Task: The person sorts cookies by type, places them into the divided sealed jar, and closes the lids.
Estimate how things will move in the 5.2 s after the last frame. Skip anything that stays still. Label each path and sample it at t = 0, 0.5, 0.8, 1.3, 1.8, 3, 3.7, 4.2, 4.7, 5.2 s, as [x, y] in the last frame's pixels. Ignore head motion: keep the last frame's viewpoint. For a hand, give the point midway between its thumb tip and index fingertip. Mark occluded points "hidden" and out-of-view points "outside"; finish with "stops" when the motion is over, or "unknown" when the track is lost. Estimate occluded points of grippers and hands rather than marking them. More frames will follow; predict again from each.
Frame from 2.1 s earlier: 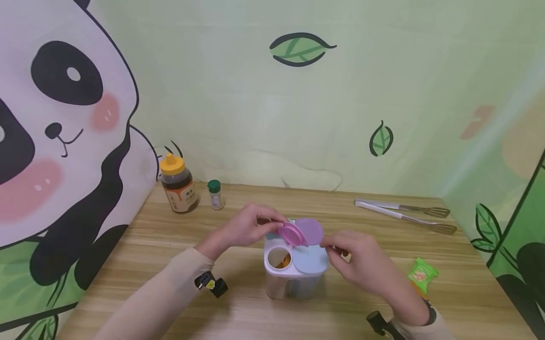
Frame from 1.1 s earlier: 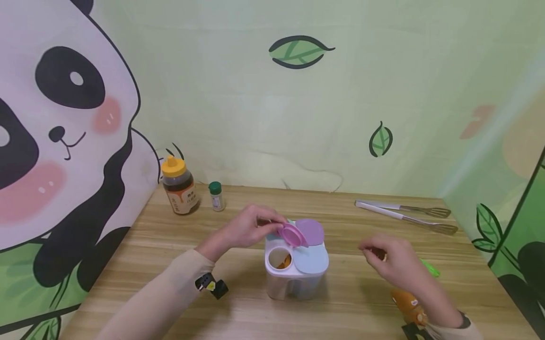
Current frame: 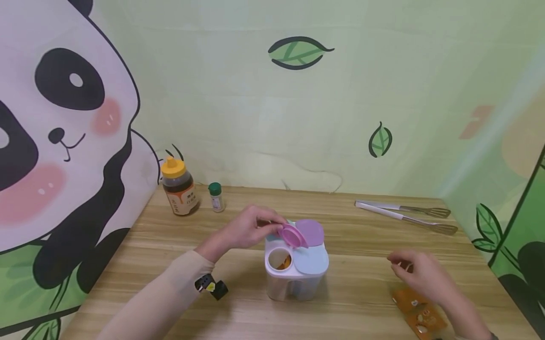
orange cookie packet: [409, 303] [409, 303] [409, 303] [409, 305] [408, 305] [403, 302] [381, 279] [370, 268] [358, 266] [343, 264]
right hand: [376, 256] [386, 268] [390, 277] [392, 288] [393, 293] [393, 293] [374, 272] [363, 263] [353, 262] [339, 260]

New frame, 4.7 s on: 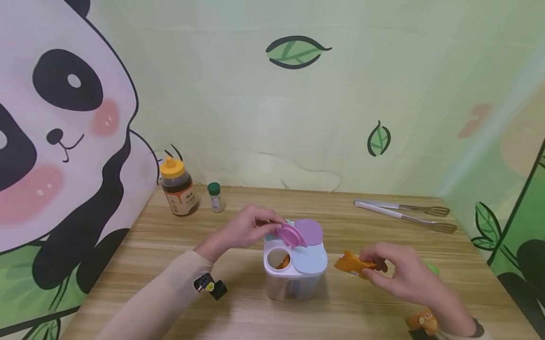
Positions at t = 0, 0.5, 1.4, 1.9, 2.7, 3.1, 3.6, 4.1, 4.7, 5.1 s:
divided jar with four pastel flip lids: [295, 262] [295, 261] [294, 263] [294, 267] [292, 268] [289, 270] [284, 270] [281, 270] [278, 271] [277, 273]
orange cookie packet: [356, 264] [340, 263] [317, 259] [303, 256] [285, 258] [277, 257] [275, 258] [272, 258] hidden hidden
right hand: [352, 261] [337, 260] [317, 257] [302, 253] [287, 253] [281, 252] [275, 251] [275, 252] [275, 255] [277, 259]

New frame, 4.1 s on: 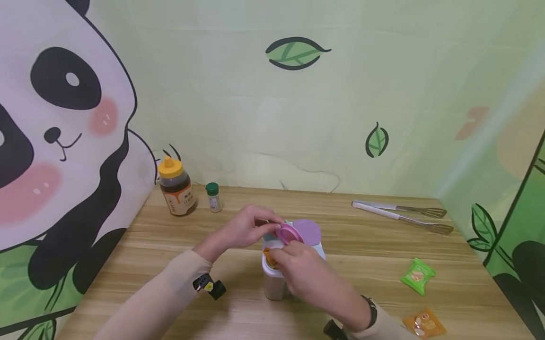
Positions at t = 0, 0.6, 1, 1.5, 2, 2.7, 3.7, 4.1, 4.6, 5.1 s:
divided jar with four pastel flip lids: [279, 270] [277, 272] [275, 273] [276, 272] [276, 273] [278, 271] [293, 262] stops
left hand: [280, 224] [279, 223] [279, 224] [279, 223] [279, 224] [279, 224] [271, 241] [271, 247] [269, 250] [268, 251]
right hand: [273, 253] [273, 256] [275, 259] [278, 260] [276, 263] [273, 258] [311, 235] [324, 227] [344, 221] [362, 222]

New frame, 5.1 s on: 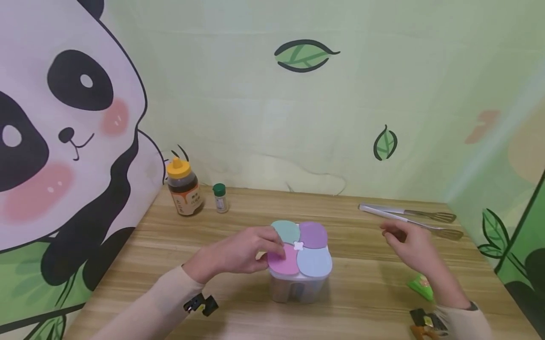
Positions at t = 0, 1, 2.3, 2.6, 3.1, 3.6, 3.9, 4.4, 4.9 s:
green cookie packet: [422, 285] [422, 285] [424, 282] [425, 279] [427, 279] [429, 280] [430, 280] [433, 282] [437, 281]
left hand: [275, 253] [275, 253] [279, 262] [279, 262] [280, 260] [287, 246] [287, 238] [296, 227] [305, 227]
right hand: [369, 225] [398, 238] [408, 264] stops

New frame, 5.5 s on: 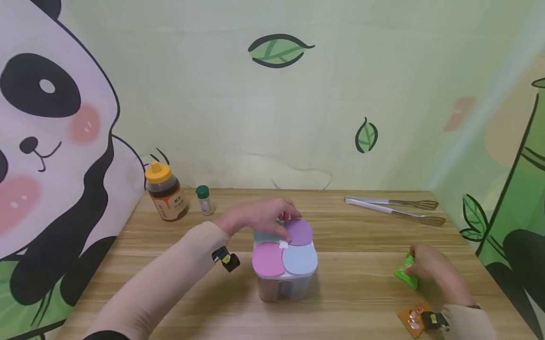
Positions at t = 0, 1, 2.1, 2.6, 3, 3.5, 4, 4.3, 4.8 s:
green cookie packet: [407, 271] [407, 271] [408, 271] [405, 265] [404, 265] [405, 266] [404, 265] [401, 265] [390, 259]
left hand: [291, 226] [292, 223] [280, 219] stops
right hand: [394, 255] [394, 255] [396, 255] [395, 248] [394, 249] [393, 249] [394, 250] [391, 250] [379, 246]

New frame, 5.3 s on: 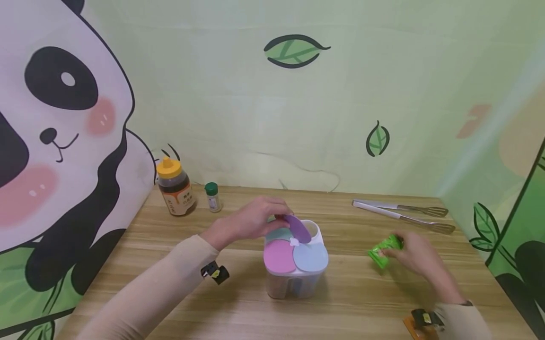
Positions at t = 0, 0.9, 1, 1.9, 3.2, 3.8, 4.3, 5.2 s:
green cookie packet: [385, 250] [349, 225] [344, 225] [321, 218] hidden hidden hidden hidden
left hand: [288, 220] [288, 221] [288, 221] [287, 221] [288, 219] [292, 214] [297, 212] [301, 214]
right hand: [374, 238] [344, 221] [341, 221] [319, 209] [305, 226] [307, 231] [309, 229] [327, 232]

